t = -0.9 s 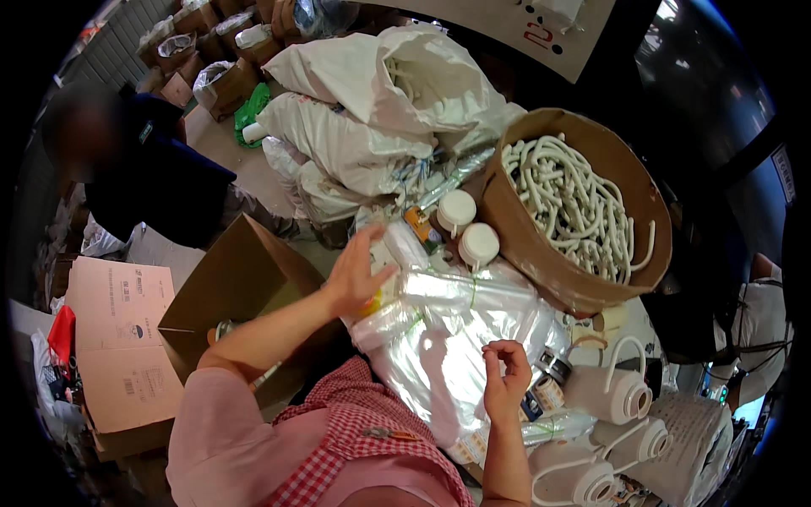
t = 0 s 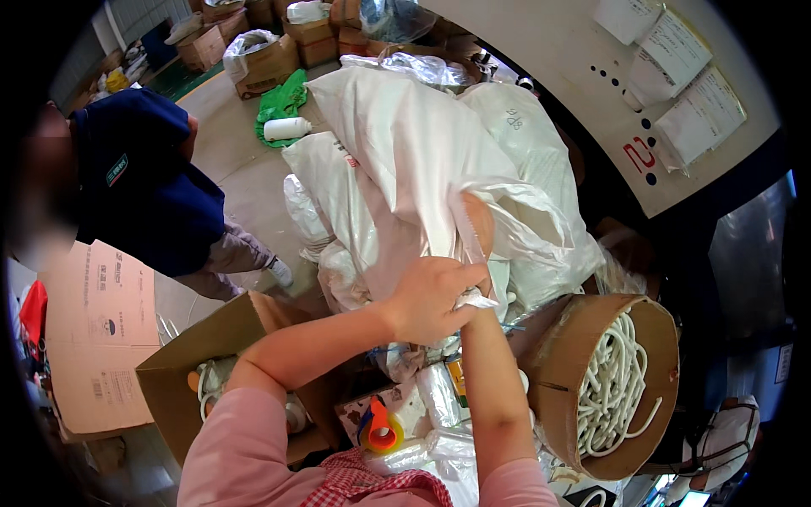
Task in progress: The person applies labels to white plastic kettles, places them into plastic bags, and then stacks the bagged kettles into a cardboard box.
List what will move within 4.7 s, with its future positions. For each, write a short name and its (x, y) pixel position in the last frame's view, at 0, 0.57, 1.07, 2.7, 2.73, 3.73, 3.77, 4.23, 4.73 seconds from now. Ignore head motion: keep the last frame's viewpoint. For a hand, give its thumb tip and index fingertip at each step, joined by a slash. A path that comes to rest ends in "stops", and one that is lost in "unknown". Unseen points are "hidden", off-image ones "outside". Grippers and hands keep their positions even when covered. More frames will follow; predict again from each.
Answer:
white woven sack with printed text: (412, 158) (426, 193) (483, 222) (672, 487) (672, 482) (700, 444) (699, 449) (690, 413) (710, 414)
left hand: (465, 296)/(474, 285) (304, 186)/(295, 176) (344, 105)/(351, 119) unknown
right hand: (446, 234)/(493, 206) (603, 360)/(602, 364) (645, 384)/(636, 348) (707, 473)/(711, 463) (707, 477)/(707, 467) unknown

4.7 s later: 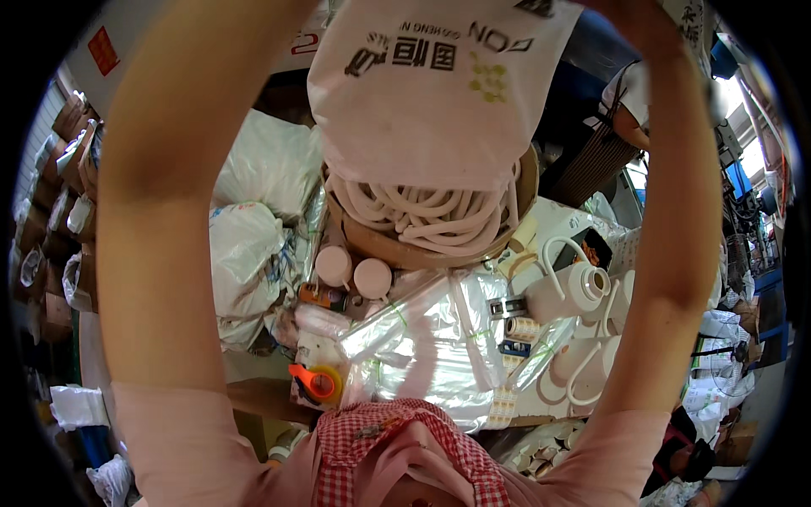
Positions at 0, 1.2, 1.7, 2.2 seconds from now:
white woven sack with printed text: (431, 82) (494, 164) (565, 169) (664, 240)
curved white plastic handle: hidden hidden (334, 249) (283, 228)
left hand: outside (409, 142)/(406, 129) (310, 288)/(312, 278) (274, 251)/(274, 253)
right hand: (528, 28)/(570, 16) (499, 179)/(524, 166) (621, 170)/(638, 162) (745, 296)/(761, 291)

